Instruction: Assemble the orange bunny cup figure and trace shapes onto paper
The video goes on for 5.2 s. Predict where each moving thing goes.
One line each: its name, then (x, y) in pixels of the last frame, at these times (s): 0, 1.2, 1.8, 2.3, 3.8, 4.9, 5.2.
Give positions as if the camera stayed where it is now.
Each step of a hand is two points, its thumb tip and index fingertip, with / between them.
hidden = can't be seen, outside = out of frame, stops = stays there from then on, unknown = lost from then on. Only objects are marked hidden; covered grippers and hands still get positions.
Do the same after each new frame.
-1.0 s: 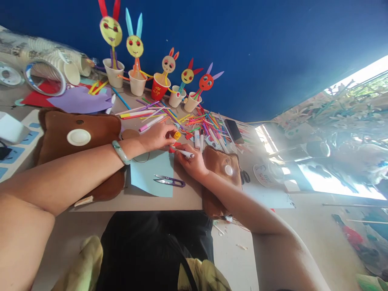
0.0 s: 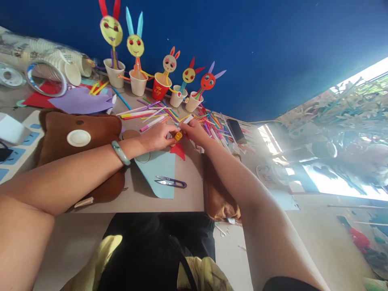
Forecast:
white marker pen: (187, 120) (173, 119) (183, 120) (193, 155) (184, 164) (186, 152) (186, 152)
yellow glue stick: (178, 136) (178, 137) (178, 136) (178, 135) (178, 136) (178, 129) (174, 125)
left hand: (178, 141)/(179, 140) (176, 141)/(179, 138) (177, 141)/(179, 139) (176, 141)/(177, 139) (176, 141)/(178, 137) (177, 135)/(178, 129) (175, 130)/(175, 125)
right hand: (178, 125)/(181, 131) (166, 128)/(174, 134) (175, 128)/(179, 132) (185, 152)/(185, 153) (184, 162)/(176, 156) (185, 161)/(177, 154) (184, 161)/(177, 154)

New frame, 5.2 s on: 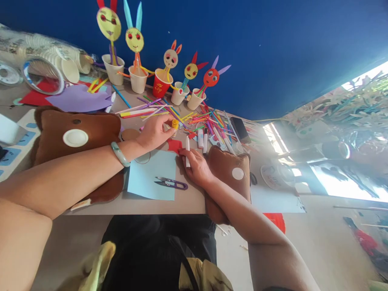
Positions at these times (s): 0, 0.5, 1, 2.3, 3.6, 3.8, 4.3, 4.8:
yellow glue stick: (175, 124) (174, 122) (180, 133) (180, 135) stops
left hand: (176, 129)/(175, 124) (177, 127)/(175, 122) (179, 139)/(179, 133) (178, 140)/(179, 136) stops

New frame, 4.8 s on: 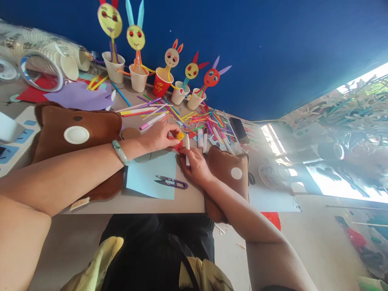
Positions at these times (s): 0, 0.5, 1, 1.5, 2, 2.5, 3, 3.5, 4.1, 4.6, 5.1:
white marker pen: (187, 150) (197, 149) (198, 144) (195, 144) (194, 147) (193, 150) (183, 159) (182, 160) (204, 141) (187, 113) (170, 117)
right hand: (183, 158)/(178, 153) (191, 153)/(186, 143) (189, 142)/(188, 140) (185, 142)/(186, 142) (185, 144)/(186, 147) (185, 149)/(184, 150) (177, 157)/(172, 153) (177, 158)/(172, 155) (192, 139)/(194, 140) (177, 119)/(182, 122) (164, 129)/(173, 130)

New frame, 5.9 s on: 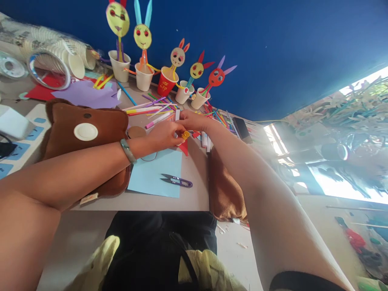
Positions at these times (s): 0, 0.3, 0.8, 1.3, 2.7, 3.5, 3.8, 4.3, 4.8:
white marker pen: (178, 116) (183, 116) (203, 119) (196, 142) (209, 184) (217, 186) (242, 182) (238, 179) (207, 150)
yellow glue stick: (186, 135) (185, 135) (185, 137) (185, 122) hidden hidden hidden hidden hidden
left hand: (182, 139)/(185, 135) (182, 140)/(185, 137) (183, 139)/(184, 137) (178, 125)/(180, 119) (179, 144)/(180, 145) (180, 143)/(182, 144) (178, 141)/(180, 144) (179, 143)/(181, 143) (179, 147)/(179, 143)
right hand: (172, 128)/(181, 126) (176, 126)/(184, 130) (192, 120)/(192, 121) (189, 150)/(185, 143) (206, 196)/(200, 192) (210, 195)/(205, 191) (228, 187)/(226, 180) (227, 185)/(225, 176) (200, 170)/(197, 152)

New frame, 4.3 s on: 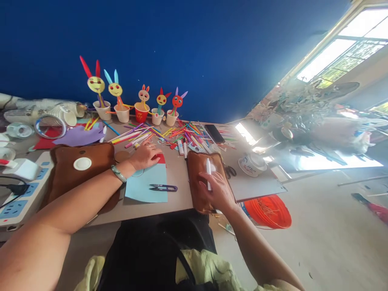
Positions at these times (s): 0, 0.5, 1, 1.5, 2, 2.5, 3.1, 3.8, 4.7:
white marker pen: (209, 174) (180, 156) (175, 149) (185, 161) (201, 146) (173, 139) (158, 144) (165, 138) (154, 145)
left hand: (158, 156)/(161, 156) (160, 160)/(160, 156) (159, 160)/(159, 160) (158, 156)/(157, 158) (156, 155)/(156, 158) (138, 136)/(141, 128) (143, 138)/(144, 136) (151, 144)/(150, 141) (149, 133)/(147, 134)
right hand: (201, 181)/(198, 174) (178, 174)/(172, 160) (176, 166)/(169, 155) (186, 178)/(178, 165) (194, 162)/(193, 149) (169, 153)/(167, 145) (154, 155)/(152, 150) (157, 148)/(157, 146) (154, 156)/(149, 158)

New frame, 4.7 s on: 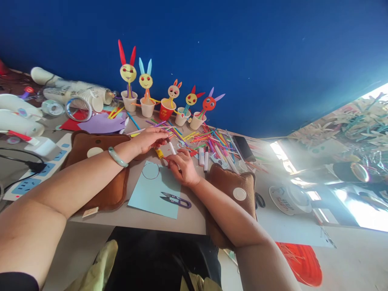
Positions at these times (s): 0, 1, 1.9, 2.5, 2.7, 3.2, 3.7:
small red paper piece: (170, 164) (170, 164) (173, 162) (179, 152) (179, 152) (176, 152) (174, 149)
left hand: (171, 135)/(168, 135) (174, 133)/(172, 134) (166, 157)/(171, 156) (176, 156)/(178, 145) (178, 155)/(177, 151) (174, 151)/(172, 153) (169, 145)/(168, 146)
right hand: (171, 162)/(165, 162) (179, 154)/(170, 152) (175, 160)/(177, 159) (182, 150)/(184, 151) (182, 149)/(184, 151) (178, 150)/(183, 151) (177, 154)/(180, 154)

